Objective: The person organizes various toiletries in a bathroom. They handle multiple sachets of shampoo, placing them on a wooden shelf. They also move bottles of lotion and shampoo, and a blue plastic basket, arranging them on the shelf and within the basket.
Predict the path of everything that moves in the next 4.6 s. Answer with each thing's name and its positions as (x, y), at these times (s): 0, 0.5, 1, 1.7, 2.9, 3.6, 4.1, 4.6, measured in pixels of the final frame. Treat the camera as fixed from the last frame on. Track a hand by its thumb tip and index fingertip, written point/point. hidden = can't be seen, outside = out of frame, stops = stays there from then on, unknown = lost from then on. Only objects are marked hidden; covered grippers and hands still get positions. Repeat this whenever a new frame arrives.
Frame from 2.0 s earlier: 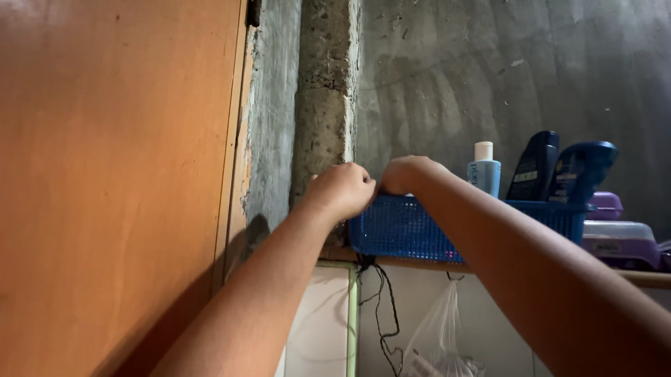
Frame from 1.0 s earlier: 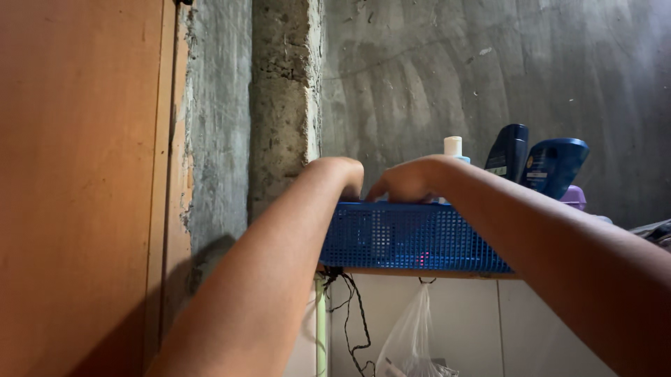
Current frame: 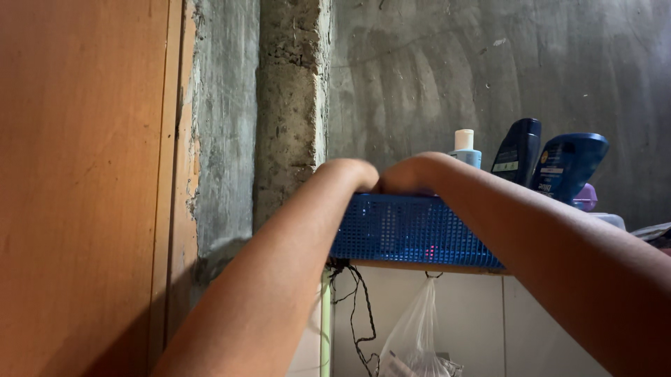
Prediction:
small dark blue box: hidden (359, 178) (355, 180) (349, 182) (348, 192) (347, 188) hidden hidden
small white box: hidden (406, 187) (403, 193) hidden (369, 192) (369, 192) hidden hidden
left hand: (367, 194)/(362, 190) (351, 157)/(351, 163) (373, 193)/(365, 196) (368, 171)/(347, 182) (352, 195)/(348, 186) (349, 180)/(345, 171) (455, 89)/(452, 89) outside
right hand: (378, 198)/(383, 206) (382, 165)/(404, 182) (387, 184)/(396, 191) (374, 189)/(376, 189) (383, 204)/(389, 218) (390, 207)/(392, 213) (554, 109)/(537, 111) outside

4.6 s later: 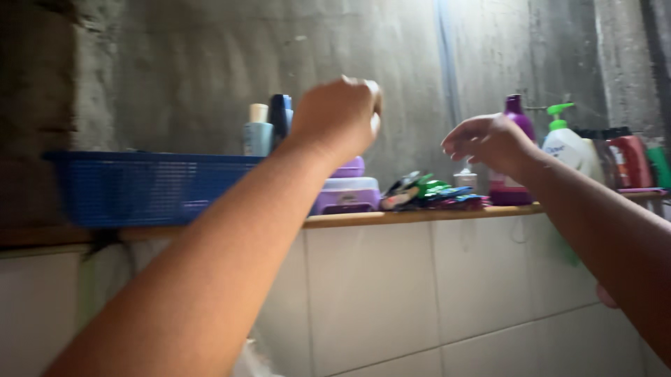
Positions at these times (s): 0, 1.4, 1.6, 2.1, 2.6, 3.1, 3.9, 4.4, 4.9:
cream soap packet: (402, 193) (385, 176) (383, 167) (379, 156) (410, 168) (496, 175) (539, 214) (557, 239) (502, 289)
green soap packet: (433, 190) (423, 173) (435, 153) (433, 157) (452, 136) (515, 154) (543, 194) (558, 220) (526, 274)
green soap packet: hidden (609, 182) (609, 182) (609, 182) (609, 182) (589, 183) (570, 184) (583, 193) (535, 255)
left hand: (369, 117)/(370, 120) (400, 147)/(389, 147) (395, 138)/(383, 138) (376, 119)/(364, 117) (400, 138)/(389, 141) (473, 145)/(504, 159) (530, 172)/(543, 189) (522, 193)/(555, 211) (501, 243)/(515, 251)
right hand: (458, 144)/(447, 144) (452, 157)/(449, 157) (469, 141)/(466, 142) (467, 153)/(453, 154) (490, 130)/(494, 129) (561, 148)/(551, 134) (580, 190)/(584, 178) (608, 201)/(604, 185) (552, 285)/(539, 244)

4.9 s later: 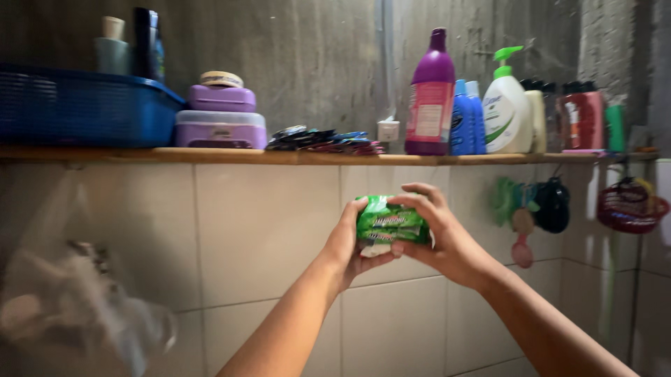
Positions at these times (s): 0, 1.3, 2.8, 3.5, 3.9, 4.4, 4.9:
cream soap packet: (377, 249) outside hidden hidden hidden hidden hidden
green soap packet: (390, 235) outside hidden hidden hidden hidden hidden
green soap packet: (392, 215) outside (2, 75) (26, 87) outside hidden hidden
left hand: (363, 200)/(387, 211) outside outside outside outside outside outside
right hand: (395, 247)/(390, 203) outside (30, 103)/(24, 85) (48, 112)/(53, 115) (38, 90)/(41, 91) (49, 91)/(60, 91) (13, 75)/(36, 63)

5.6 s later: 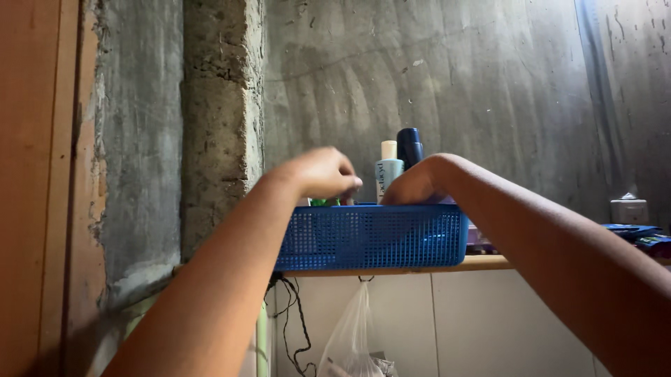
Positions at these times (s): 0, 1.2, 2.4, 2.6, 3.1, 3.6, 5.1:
light blue bottle with white cap: (389, 176) hidden (390, 195) (393, 195) (414, 172) (419, 173) (407, 166)
wide blue lotion bottle: hidden (382, 175) (369, 175) (363, 175) (369, 178) (392, 175) hidden
left hand: (356, 183)/(353, 192) (392, 189)/(366, 196) (367, 197)/(357, 195) (365, 191)/(355, 184) (374, 176)/(366, 172) (395, 175)/(386, 170) (385, 203)/(374, 196)
right hand: (383, 217)/(386, 227) (368, 140)/(374, 135) (378, 206)/(377, 184) (378, 210)/(374, 181) (410, 186)/(423, 136) (411, 169)/(438, 122) (449, 133)/(463, 117)

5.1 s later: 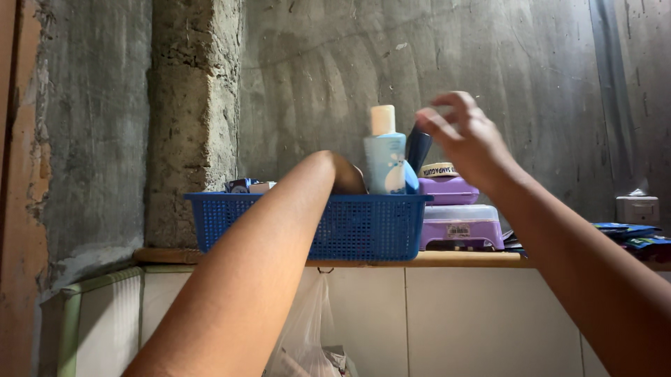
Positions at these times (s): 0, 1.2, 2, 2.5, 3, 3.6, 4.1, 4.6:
light blue bottle with white cap: (385, 159) (381, 170) (381, 182) (381, 182) (383, 180) (387, 171) (399, 169) (401, 168)
dark navy shampoo bottle: (416, 152) (416, 152) (395, 141) (400, 155) (415, 146) stops
wide blue lotion bottle: hidden (349, 174) (358, 177) (354, 172) (365, 177) (372, 176) (377, 175) (372, 179)
left hand: (360, 198)/(351, 190) (340, 192)/(351, 151) (359, 199)/(386, 166) (351, 164)/(349, 142) (358, 155)/(358, 143) (362, 174)/(364, 178) (372, 181)/(367, 188) (359, 190)/(351, 199)
right hand: (419, 122)/(439, 106) (372, 184)/(379, 135) (391, 145)/(399, 121) (391, 136)/(410, 114) (409, 176)/(413, 155) (386, 138)/(386, 127) (384, 167)/(412, 112) (383, 165)/(422, 101)

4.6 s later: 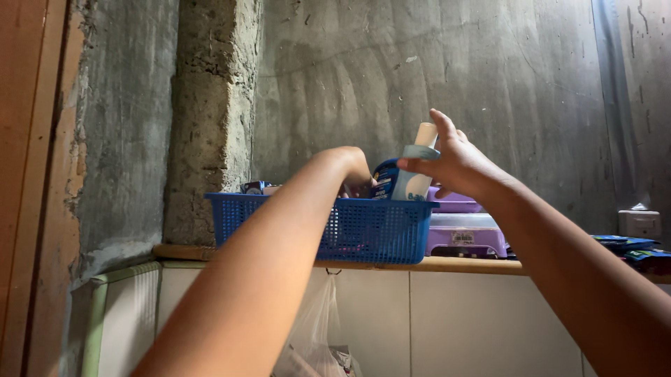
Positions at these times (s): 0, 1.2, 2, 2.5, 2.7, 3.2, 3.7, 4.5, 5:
light blue bottle with white cap: (416, 170) (402, 171) (405, 167) (400, 159) stops
silver foil sachets: hidden hidden hidden hidden (560, 238) (560, 238) (566, 230) (550, 199) (576, 153)
left hand: (372, 191)/(364, 199) (357, 186)/(350, 188) (383, 182)/(381, 188) (365, 132)/(362, 124) (449, 155)/(449, 137) (563, 228)/(564, 211) (573, 225)/(539, 197) (531, 182)/(535, 176) (565, 133)/(539, 116)
right hand: (398, 167)/(437, 109) (386, 170)/(409, 124) (389, 178)/(421, 106) (438, 152)/(480, 101) (545, 162)/(562, 131) outside (619, 245)/(599, 217) (607, 211)/(600, 184) (592, 165)/(589, 147)

